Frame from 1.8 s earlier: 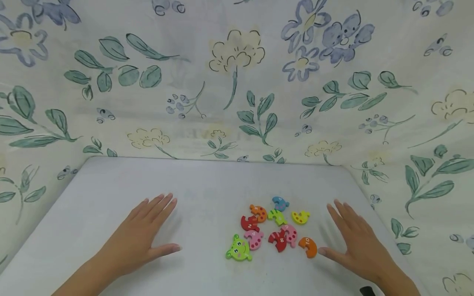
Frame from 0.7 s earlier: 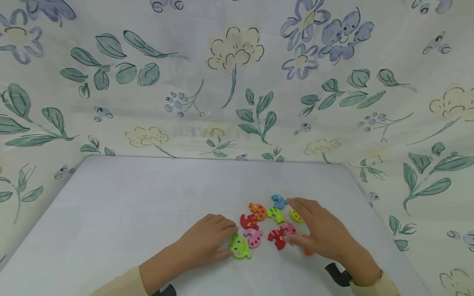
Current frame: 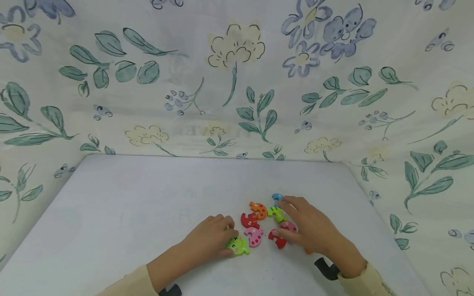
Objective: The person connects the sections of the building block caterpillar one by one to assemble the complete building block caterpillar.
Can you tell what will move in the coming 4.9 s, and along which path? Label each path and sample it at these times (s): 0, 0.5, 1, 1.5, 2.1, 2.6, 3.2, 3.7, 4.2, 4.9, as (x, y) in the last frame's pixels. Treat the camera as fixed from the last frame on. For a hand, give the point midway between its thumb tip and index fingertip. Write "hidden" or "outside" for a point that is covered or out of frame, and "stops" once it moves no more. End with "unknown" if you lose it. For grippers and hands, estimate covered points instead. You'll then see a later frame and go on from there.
green caterpillar head block: (237, 245) (218, 239) (193, 235) (184, 235) stops
left hand: (229, 246) (210, 241) (185, 236) (176, 236) stops
right hand: (270, 219) (266, 218) (260, 219) (254, 221) (246, 225) (245, 223) (250, 219) stops

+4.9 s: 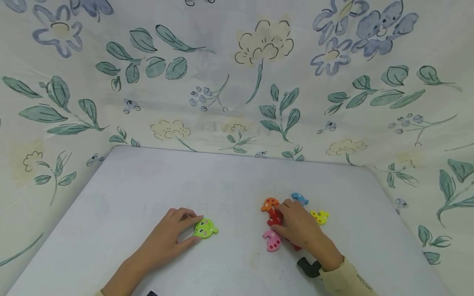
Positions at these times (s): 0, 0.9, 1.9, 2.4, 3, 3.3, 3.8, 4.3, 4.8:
red number 2 block: (276, 218) (266, 211) (233, 220) (224, 227) stops
right hand: (270, 221) (259, 216) (227, 224) (218, 229) (214, 231) (214, 230) (214, 230) (214, 231) (229, 227)

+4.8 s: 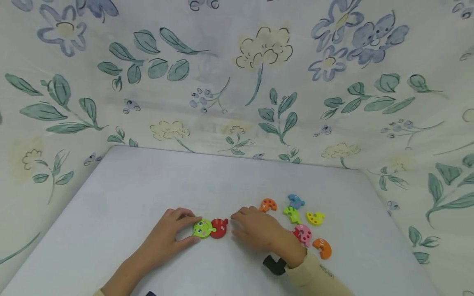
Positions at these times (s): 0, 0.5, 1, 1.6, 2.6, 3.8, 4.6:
red number 2 block: (219, 229) (219, 229) (218, 229) (216, 232) (215, 235) stops
orange spotted block: (268, 205) (268, 205) (268, 205) (268, 205) (268, 205) (256, 215) (253, 227)
right hand: (227, 228) (251, 223) (264, 227) (263, 239) (262, 233) (258, 223) (241, 227)

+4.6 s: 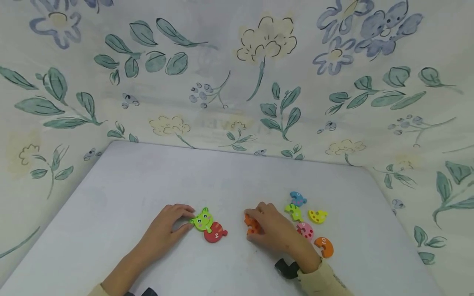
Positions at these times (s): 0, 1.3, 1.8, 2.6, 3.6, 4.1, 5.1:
orange spotted block: (253, 225) (229, 232) stops
right hand: (242, 225) (222, 233) (220, 234) (221, 236) (248, 234) (279, 223) (266, 242)

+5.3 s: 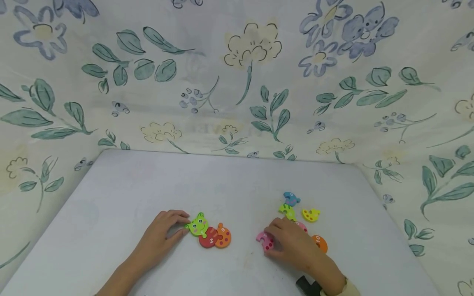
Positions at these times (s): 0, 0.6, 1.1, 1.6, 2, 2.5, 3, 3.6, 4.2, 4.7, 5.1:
green caterpillar head block: (198, 225) (198, 225) (197, 225) (198, 225) (198, 225) (197, 225) (200, 223) (206, 220) stops
orange spotted block: (223, 238) (223, 238) (223, 238) (223, 238) (223, 238) (223, 238) (218, 243) (213, 246) stops
pink spotted block: (266, 241) (257, 232) (236, 223) (224, 222) (223, 223) (222, 226) (224, 230) (225, 236) stops
right hand: (260, 244) (251, 234) (229, 226) (217, 224) (216, 226) (216, 231) (217, 233) (225, 240) (263, 232) (279, 226) (283, 219)

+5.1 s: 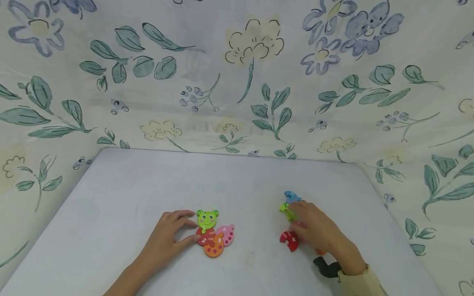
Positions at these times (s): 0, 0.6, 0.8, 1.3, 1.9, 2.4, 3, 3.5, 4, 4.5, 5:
lime green body block: (288, 211) (288, 211) (288, 211) (288, 211) (288, 210) (288, 211) (285, 212) (266, 215) (242, 222) (234, 226) (236, 227)
right hand: (285, 218) (282, 215) (282, 214) (285, 214) (289, 210) (284, 214) (280, 215) (260, 217) (234, 224) (227, 228) (228, 229)

